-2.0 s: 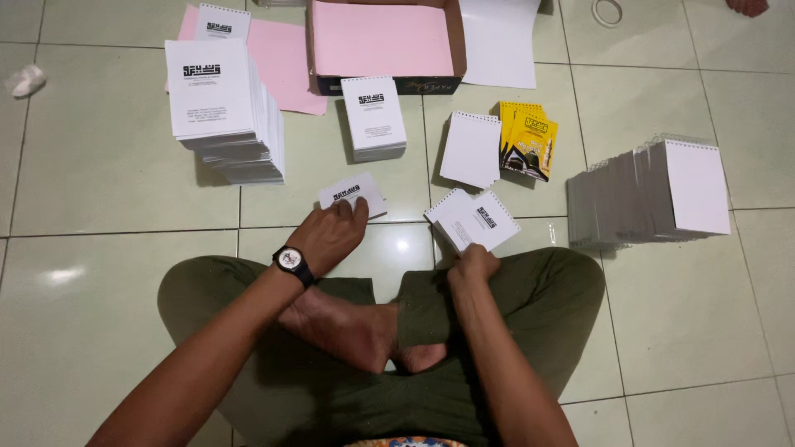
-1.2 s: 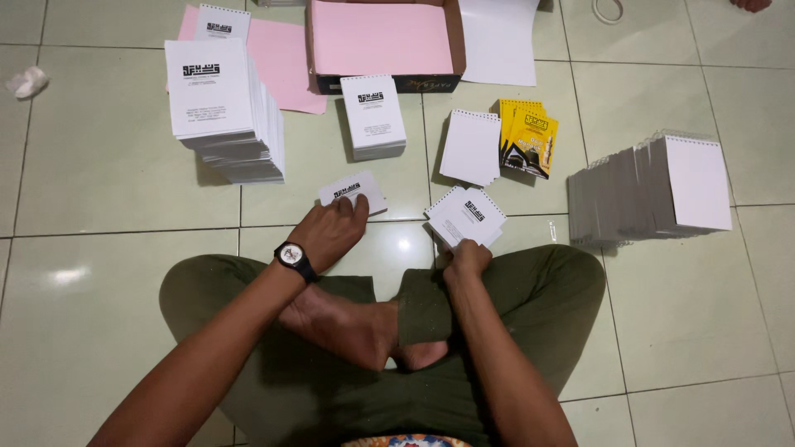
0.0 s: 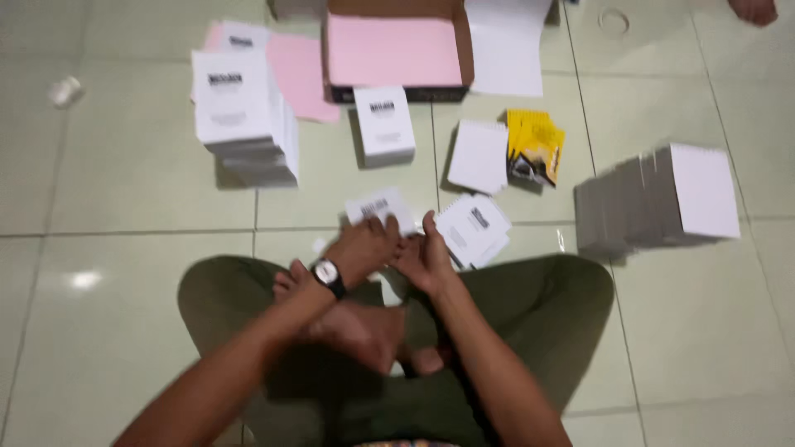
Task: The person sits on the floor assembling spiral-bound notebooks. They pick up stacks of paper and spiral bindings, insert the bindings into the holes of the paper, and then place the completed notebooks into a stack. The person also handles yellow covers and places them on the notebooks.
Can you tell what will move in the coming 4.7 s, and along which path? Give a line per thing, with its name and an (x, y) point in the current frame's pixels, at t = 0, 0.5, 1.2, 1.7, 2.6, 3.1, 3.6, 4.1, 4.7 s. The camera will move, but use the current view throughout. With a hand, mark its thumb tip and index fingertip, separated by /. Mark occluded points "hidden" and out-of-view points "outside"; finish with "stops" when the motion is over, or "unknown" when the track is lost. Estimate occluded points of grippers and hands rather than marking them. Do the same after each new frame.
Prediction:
left hand: (379, 236)/(388, 218) (384, 236)/(384, 229) (387, 225)/(380, 213) stops
right hand: (428, 214)/(396, 228) (421, 187)/(388, 207) (426, 218)/(402, 227) stops

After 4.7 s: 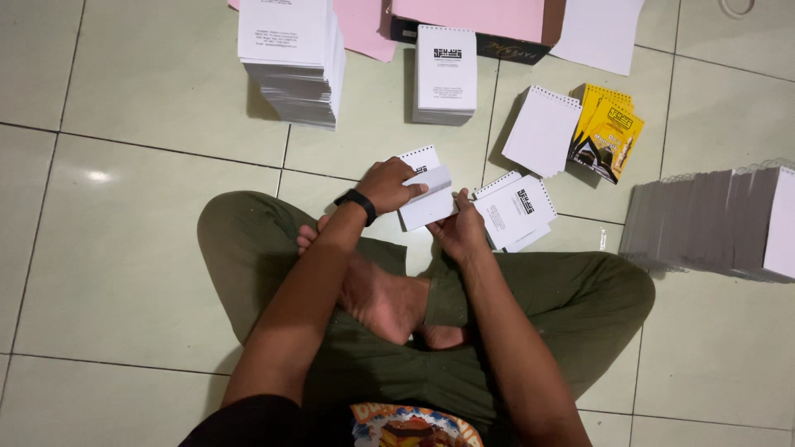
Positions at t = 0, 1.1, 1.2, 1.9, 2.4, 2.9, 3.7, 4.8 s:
thick stack of punched white pages: (421, 187) (421, 187) (421, 187) (414, 156) (404, 174) (397, 184) (401, 176) (444, 163)
thin set of printed white pages: hidden hidden hidden (441, 195) (527, 206) (529, 220) (522, 212) (522, 212)
left hand: (425, 187)/(415, 193) (425, 187)/(418, 193) (426, 188)/(419, 191) (409, 173)/(412, 161) (378, 182)/(368, 166) (371, 195)/(363, 178) (381, 196)/(370, 181) (430, 169)/(424, 151)
right hand: (466, 189)/(444, 194) (467, 191)/(442, 196) (466, 190)/(443, 196) (459, 211)/(464, 193) (552, 219)/(549, 199) (558, 232)/(553, 218) (545, 217)/(576, 212) (445, 174)/(469, 155)

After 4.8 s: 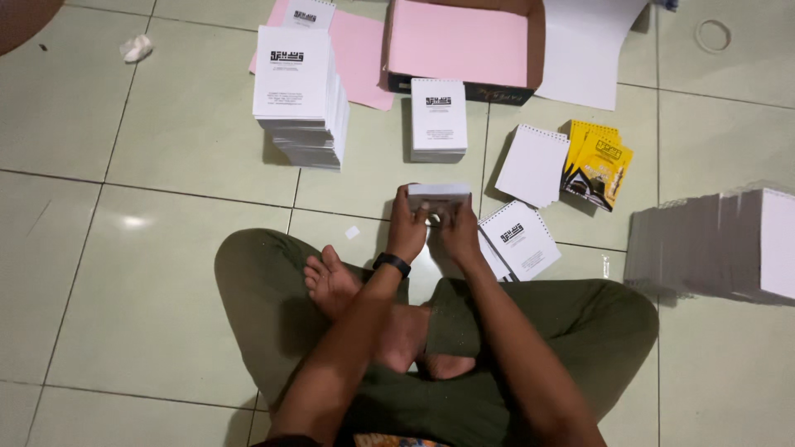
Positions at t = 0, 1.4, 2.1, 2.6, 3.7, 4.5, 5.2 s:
thick stack of punched white pages: (439, 197) (445, 209) (439, 208) (440, 211) (432, 214) (432, 212) (442, 190)
yellow notebook cover: (598, 171) (598, 164) (599, 174) (597, 179) (434, 210) (434, 208) hidden
blank white back cover: (533, 165) (533, 165) (533, 165) (533, 165) (532, 163) (534, 161) (443, 195)
left hand: (425, 204)/(418, 187) (438, 206)/(433, 197) (433, 204)/(428, 198) (435, 205)/(430, 198) (424, 198)/(421, 197) (428, 198)/(425, 198) (431, 198)/(416, 183)
right hand: (441, 208)/(462, 190) (584, 207)/(594, 171) (597, 208)/(591, 196) (600, 198)/(600, 190) (507, 204)/(524, 173) (538, 192)/(528, 176) (447, 210)/(459, 195)

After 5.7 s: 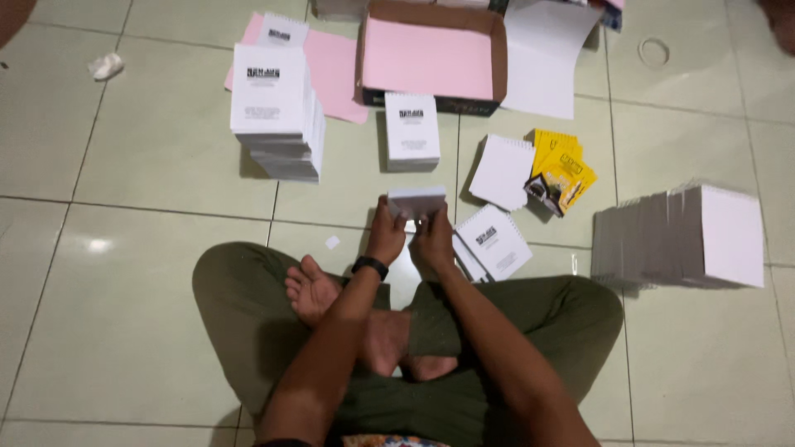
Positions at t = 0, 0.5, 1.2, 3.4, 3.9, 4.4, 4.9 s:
thick stack of punched white pages: (416, 204) (417, 204) (414, 209) (437, 218) (438, 219) (438, 216) (440, 213)
blank white back cover: (416, 207) (417, 208) (415, 212) (440, 226) (440, 228) (440, 225) (445, 223)
pink paper sheet: (429, 60) (429, 60) (429, 60) (573, 70) (575, 100) (568, 94) (568, 94)
left hand: (405, 211)/(391, 196) (403, 210)/(397, 202) (409, 210)/(400, 199) (427, 214)/(428, 206) stops
right hand: (426, 217)/(428, 206) (428, 215)/(428, 210) (429, 215)/(437, 215) (652, 99)/(651, 101) (639, 107)/(645, 93) (468, 79)/(480, 67) (451, 90)/(471, 87)

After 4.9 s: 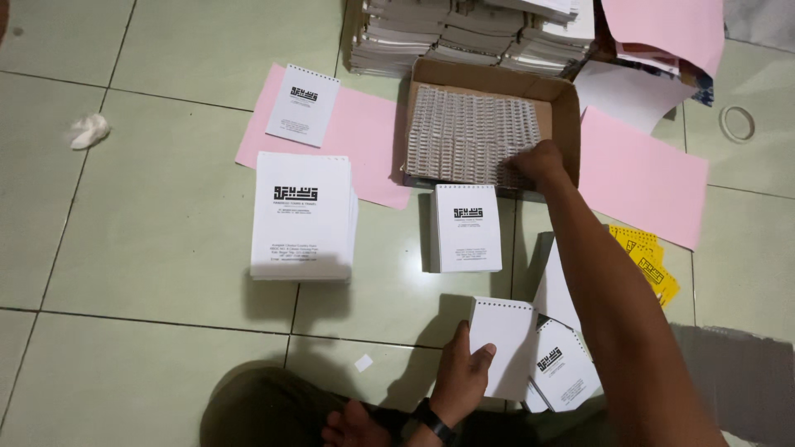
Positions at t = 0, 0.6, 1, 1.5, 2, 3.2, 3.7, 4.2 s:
thick stack of punched white pages: (501, 348) (500, 345) (467, 340) outside outside outside outside outside
blank white back cover: (501, 348) (500, 345) (467, 340) outside outside outside outside outside
bunch of white wire bindings: (512, 166) (521, 127) (610, 237) (450, 386) (364, 335) stops
white spiral wire binding: hidden hidden hidden hidden (469, 349) outside outside outside
left hand: (489, 346)/(482, 340) (487, 342)/(478, 333) (460, 350)/(444, 324) outside outside outside outside outside
right hand: (501, 164)/(524, 159) (521, 145)/(534, 136) (589, 205)/(601, 192) (456, 377)/(470, 352) (468, 361)/(476, 348) outside outside outside

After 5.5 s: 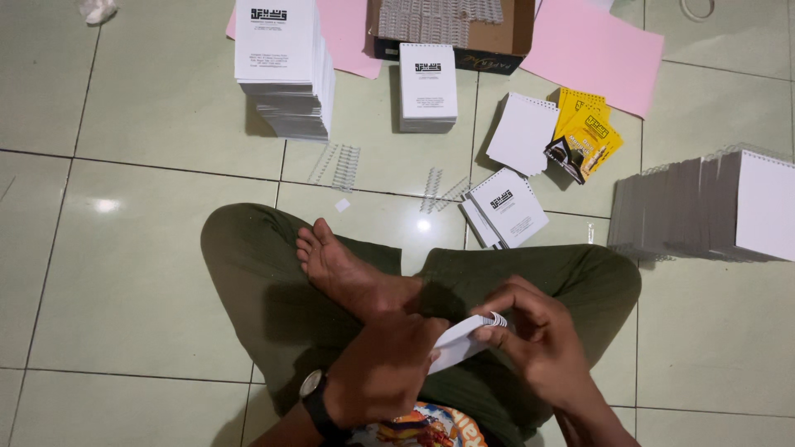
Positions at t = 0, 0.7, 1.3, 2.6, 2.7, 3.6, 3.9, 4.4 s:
thick stack of punched white pages: (462, 343) (456, 357) (454, 352) (447, 350) (448, 350) (442, 348) stops
blank white back cover: (463, 346) (457, 360) (454, 354) (447, 352) stops
white spiral wire binding: (493, 319) (487, 328) (487, 325) (479, 325) (480, 324) (475, 316) (475, 319) (472, 329)
left hand: (434, 358)/(441, 343) (435, 363)/(449, 340) (435, 360)/(443, 336) (420, 349)/(422, 335) (420, 353)/(428, 335) (418, 349)/(432, 318) (417, 354)/(428, 320) (416, 357)/(425, 335)
right hand: (474, 328)/(476, 319) (481, 330)/(478, 326) (484, 332)/(479, 318) (490, 343)/(495, 326) (490, 341)/(499, 341) (488, 336)/(496, 328) (488, 334)/(495, 331) (476, 333)/(476, 324)

